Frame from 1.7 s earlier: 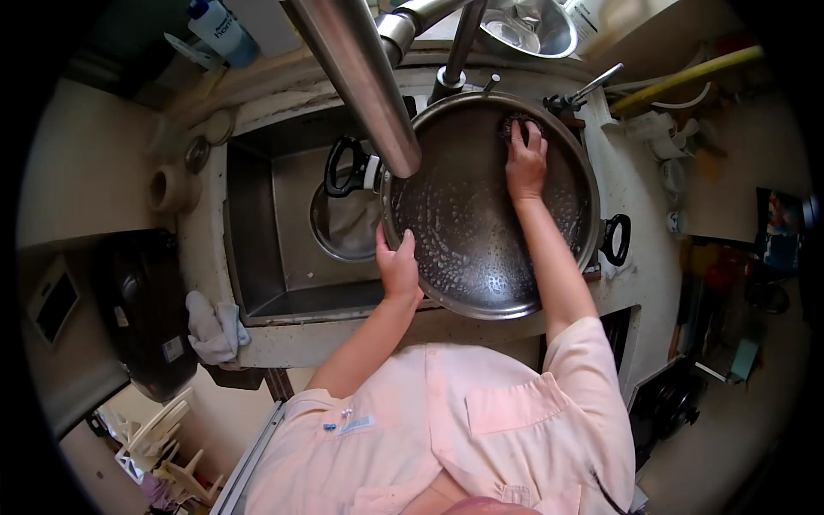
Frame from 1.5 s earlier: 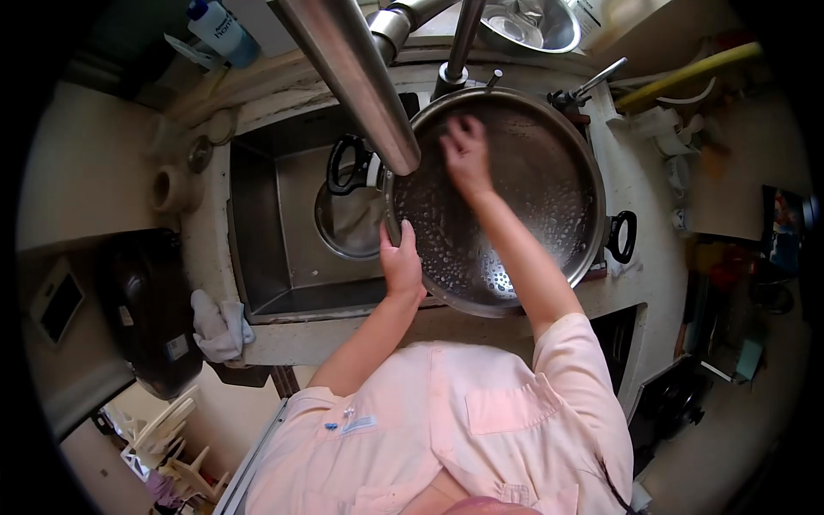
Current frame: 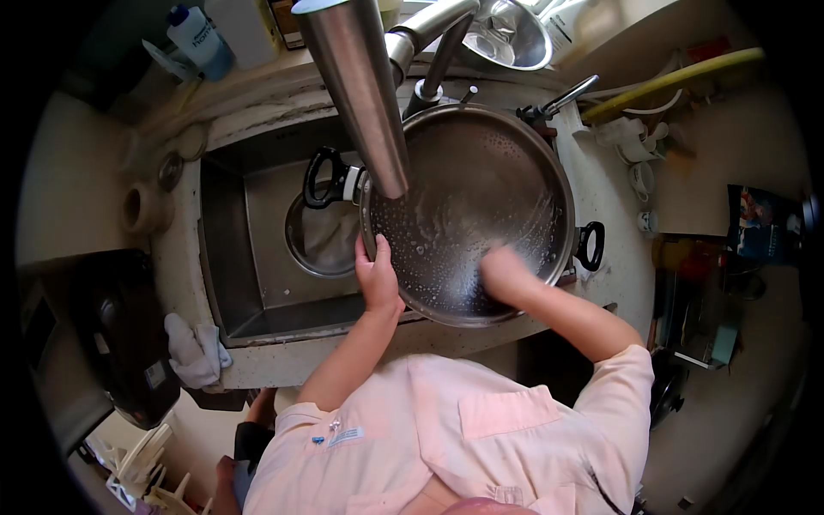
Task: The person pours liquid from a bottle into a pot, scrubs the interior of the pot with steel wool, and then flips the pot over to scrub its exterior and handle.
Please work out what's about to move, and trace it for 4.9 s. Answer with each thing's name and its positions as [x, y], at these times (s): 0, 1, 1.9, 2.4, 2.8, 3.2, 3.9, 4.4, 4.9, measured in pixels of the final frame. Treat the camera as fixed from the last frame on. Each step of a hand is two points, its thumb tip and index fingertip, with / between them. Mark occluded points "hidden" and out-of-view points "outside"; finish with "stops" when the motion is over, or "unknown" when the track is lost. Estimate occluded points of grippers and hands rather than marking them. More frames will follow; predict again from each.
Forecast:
large steel pot with two black handles: [466, 215] [468, 216] [470, 216] [469, 218] [470, 216] [478, 219] [501, 232] [503, 230] [506, 226]
steel wool scrubber: [491, 259] [469, 127] [432, 152] [538, 214] [508, 162] [541, 226] [502, 255] [434, 192] [477, 152]
left hand: [380, 233]/[375, 221] [377, 234]/[375, 222] [360, 232]/[373, 223] [356, 235]/[372, 223] [357, 233]/[371, 222] [362, 232]/[371, 224] [480, 268]/[479, 237] [449, 200]/[447, 194] [480, 161]/[469, 147]
right hand: [490, 262]/[490, 255] [459, 132]/[475, 122] [423, 162]/[437, 146] [539, 231]/[532, 222] [500, 177]/[497, 165] [534, 240]/[543, 222] [602, 263]/[613, 251] [599, 232]/[595, 238] [599, 227]/[596, 233]

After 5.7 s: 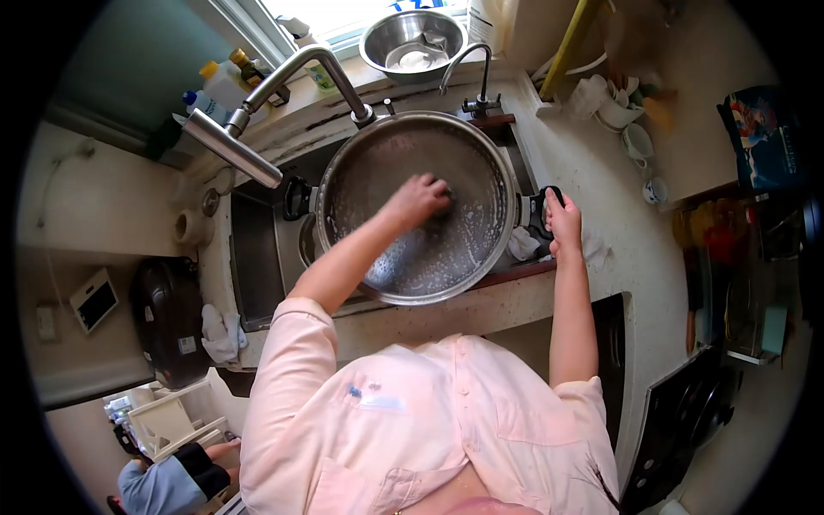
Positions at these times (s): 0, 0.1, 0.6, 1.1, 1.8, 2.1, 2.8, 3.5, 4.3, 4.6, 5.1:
steel wool scrubber: [439, 197] [404, 166] [432, 272] [405, 224] [483, 245] [498, 183] [487, 243] [482, 151] [362, 157] [421, 188] [356, 255]
left hand: [428, 203]/[439, 201] [402, 184]/[406, 182] [437, 286]/[447, 271] [404, 227]/[407, 209] [493, 253]/[484, 241] [504, 195]/[492, 184] [490, 256]/[480, 238] [489, 155]/[472, 154] [364, 144]/[356, 157] [419, 196]/[421, 189] [354, 258]/[353, 253]

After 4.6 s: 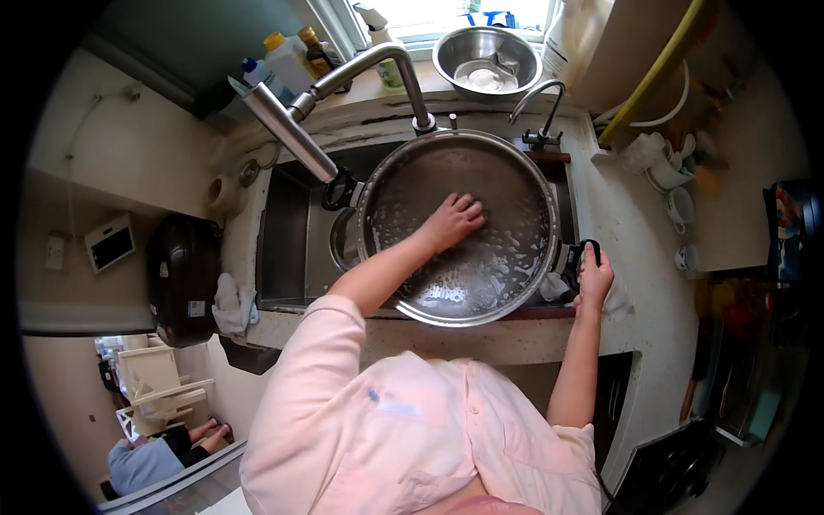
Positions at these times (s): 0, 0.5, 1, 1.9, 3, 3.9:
large steel pot with two black handles: [458, 228] [457, 228] [458, 229] [458, 228] [452, 227] [385, 256]
steel wool scrubber: [469, 210] [392, 264] [441, 188] [489, 174] [446, 250] [542, 284]
left hand: [464, 217]/[468, 210] [389, 266]/[388, 260] [449, 211]/[453, 204] [487, 189]/[493, 186] [345, 196]/[323, 173] [254, 197]/[252, 214]
right hand: [589, 242]/[585, 247] [589, 243]/[585, 249] [588, 244]/[585, 248] [588, 245]/[584, 249] [446, 257]/[447, 236] [561, 271]/[553, 263]

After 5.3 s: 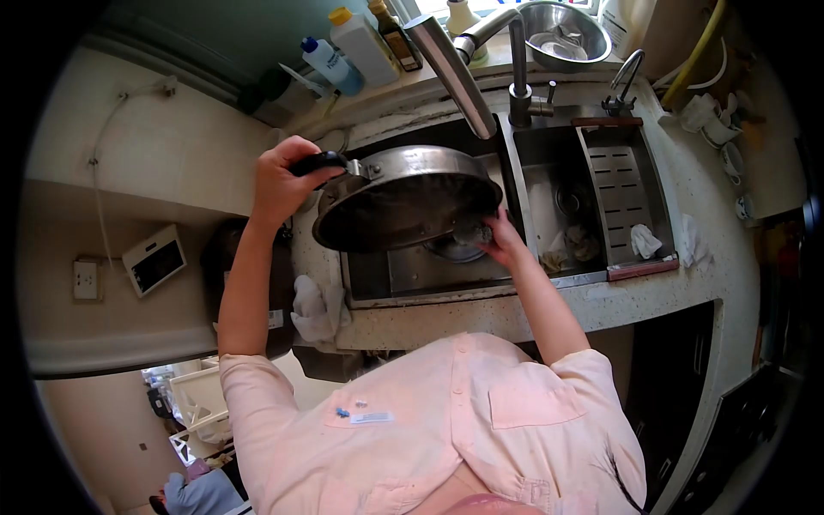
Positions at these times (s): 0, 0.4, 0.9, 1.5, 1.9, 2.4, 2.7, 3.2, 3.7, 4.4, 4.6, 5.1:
large steel pot with two black handles: [408, 198] [420, 202] [405, 217] [389, 231] [387, 235] [385, 223] [385, 211] [376, 190] [378, 188] [382, 186] [377, 186] [383, 192]
steel wool scrubber: [474, 233] [486, 260] [492, 219] [403, 274] [395, 211] [420, 188] [455, 225] [365, 194] [415, 152] [474, 215] [435, 167] [345, 152]
left hand: [337, 165]/[320, 158] [366, 192]/[340, 177] [326, 204]/[315, 209] [288, 233]/[268, 210] [280, 241]/[265, 219] [279, 227]/[268, 199] [281, 211]/[271, 182] [290, 172]/[287, 139] [289, 157]/[293, 127] [295, 154]/[295, 124] [297, 147]/[294, 122] [310, 143]/[297, 120]
right hand: [484, 217]/[488, 199] [493, 246]/[496, 222] [490, 219]/[496, 201] [406, 284]/[391, 248] [395, 212]/[391, 200] [419, 198]/[418, 185] [460, 228]/[459, 215] [366, 190]/[366, 167] [407, 157]/[408, 146] [468, 216]/[468, 207] [430, 174]/[432, 160] [345, 154]/[344, 135]

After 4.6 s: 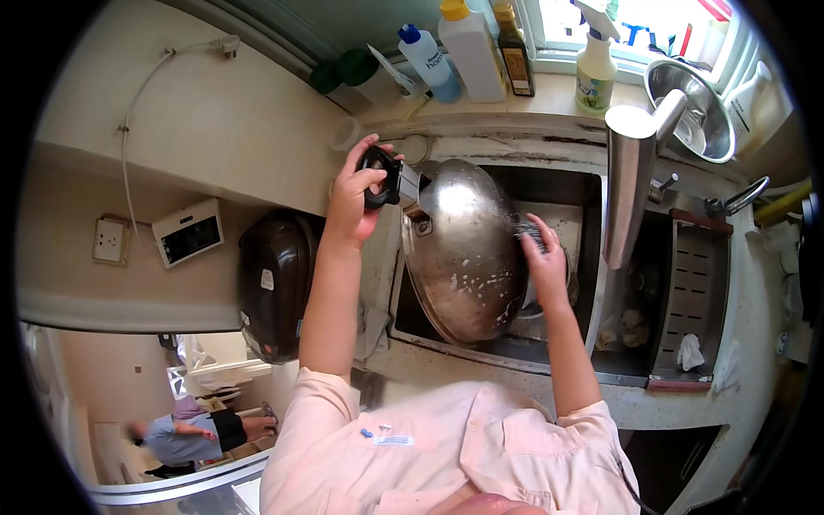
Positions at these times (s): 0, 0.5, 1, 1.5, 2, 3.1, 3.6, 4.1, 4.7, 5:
large steel pot with two black handles: [465, 252] [473, 270] [494, 285] [501, 288] [501, 289] [494, 295] [498, 313] [493, 312] [499, 322] [487, 336]
steel wool scrubber: [529, 233] [440, 210] [452, 228] [477, 236] [483, 235] [526, 211] [531, 243] [489, 260] [543, 237] [539, 231]
left hand: [379, 176]/[379, 138] [397, 181]/[385, 142] [425, 174]/[404, 142] [437, 178]/[417, 148] [443, 183]/[419, 156] [436, 187]/[430, 191] [444, 206]/[434, 210] [436, 211]/[428, 221] [457, 226]/[448, 231] [464, 253]/[454, 257]
right hand: [522, 241]/[527, 223] [439, 212]/[445, 189] [448, 244]/[444, 229] [469, 245]/[462, 226] [472, 236]/[476, 220] [507, 209]/[513, 197] [515, 247]/[519, 235] [485, 261]/[485, 246] [521, 247]/[527, 233] [528, 237]/[535, 223]

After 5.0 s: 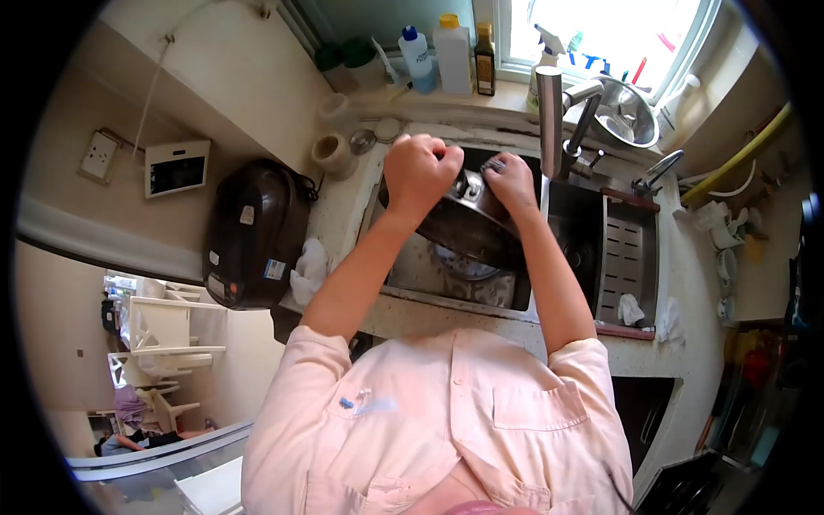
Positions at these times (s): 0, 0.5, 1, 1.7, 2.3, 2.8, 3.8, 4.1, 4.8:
steel wool scrubber: [493, 169] [506, 178] [497, 197] [483, 198] [487, 188] [484, 182] [476, 187] [480, 186] [469, 177]
left hand: [450, 148]/[440, 157] [449, 152]/[441, 158] [457, 148]/[445, 167] [461, 153]/[443, 175] [464, 154]/[448, 177] [464, 150]/[447, 171] [459, 143]/[440, 164] [467, 143]/[450, 164] [449, 137]/[435, 158]
right hand: [485, 170]/[490, 164] [495, 172]/[498, 171] [484, 207]/[490, 190] [477, 194]/[480, 186] [477, 190]/[475, 183] [477, 183]/[477, 175] [475, 181]/[474, 178] [482, 185]/[480, 181] [468, 184]/[466, 177]

